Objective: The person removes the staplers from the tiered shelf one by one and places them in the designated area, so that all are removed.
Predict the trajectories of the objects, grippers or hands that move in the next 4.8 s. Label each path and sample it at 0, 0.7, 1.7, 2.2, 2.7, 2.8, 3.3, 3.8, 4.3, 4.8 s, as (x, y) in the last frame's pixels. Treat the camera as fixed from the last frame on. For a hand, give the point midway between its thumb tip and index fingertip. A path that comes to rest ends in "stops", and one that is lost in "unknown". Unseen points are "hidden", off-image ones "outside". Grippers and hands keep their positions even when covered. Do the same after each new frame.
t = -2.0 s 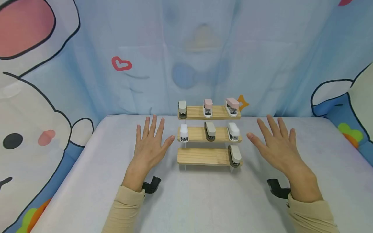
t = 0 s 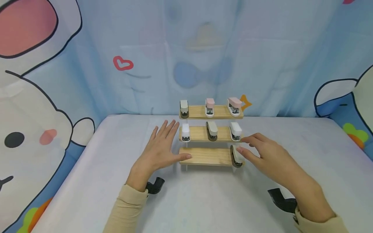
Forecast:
grey-green mini stapler: (237, 156) (234, 154) (236, 157) (244, 156) (245, 158) (246, 158) (255, 150) (261, 144) (262, 141) (260, 145)
right hand: (247, 144) (238, 154) (241, 157) (251, 157) (249, 158) (251, 158) (260, 150) (264, 144) (265, 141) (264, 146)

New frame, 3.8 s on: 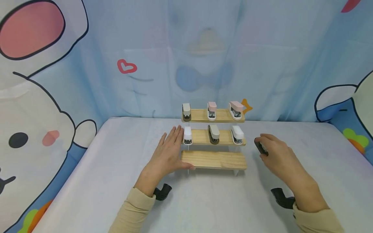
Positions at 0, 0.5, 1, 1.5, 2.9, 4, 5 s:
right hand: (265, 148) (266, 145) (265, 150) (266, 152) (252, 134) (242, 136) (245, 136)

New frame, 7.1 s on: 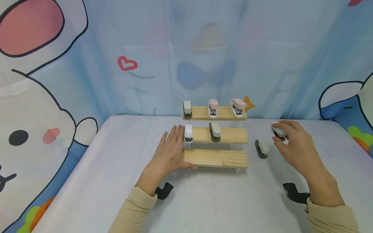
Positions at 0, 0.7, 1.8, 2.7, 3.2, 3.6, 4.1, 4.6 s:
white mini stapler: (279, 133) (285, 137) (281, 146) (279, 149) stops
right hand: (282, 133) (286, 135) (284, 144) (284, 147) (283, 139) (279, 134) (265, 133) (249, 134)

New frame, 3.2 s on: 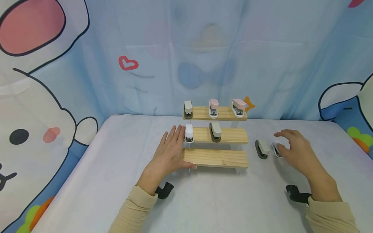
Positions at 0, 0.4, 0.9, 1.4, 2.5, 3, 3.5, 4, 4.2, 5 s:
grey-green mini stapler: (216, 132) (216, 132) (216, 132) (216, 132) (215, 132) (215, 133) (216, 134) (215, 135) (216, 135) (224, 133)
right hand: (283, 139) (279, 134) (266, 133) (250, 135) (226, 132) (221, 133) (222, 135) (222, 136) (223, 135) (231, 132)

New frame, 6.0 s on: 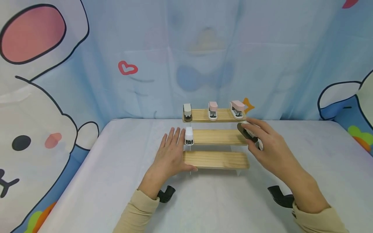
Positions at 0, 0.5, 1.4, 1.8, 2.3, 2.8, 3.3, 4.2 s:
grey-green mini stapler: (248, 133) (256, 131) (276, 130) (283, 131) (291, 134) (297, 137) (297, 142) (294, 150)
right hand: (253, 133) (261, 132) (282, 130) (288, 131) (295, 133) (301, 136) (301, 141) (302, 147)

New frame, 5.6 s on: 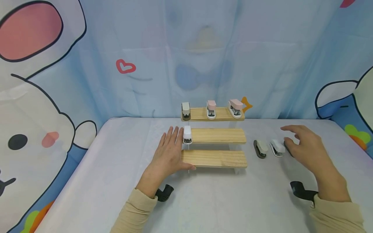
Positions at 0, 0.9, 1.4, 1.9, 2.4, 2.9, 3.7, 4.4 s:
white mini stapler: (188, 135) (188, 135) (188, 135) (188, 135) (188, 135) (188, 135) (188, 135) (196, 135)
right hand: (290, 133) (271, 131) (255, 133) (240, 134) (226, 133) (211, 133) (196, 134) (202, 136)

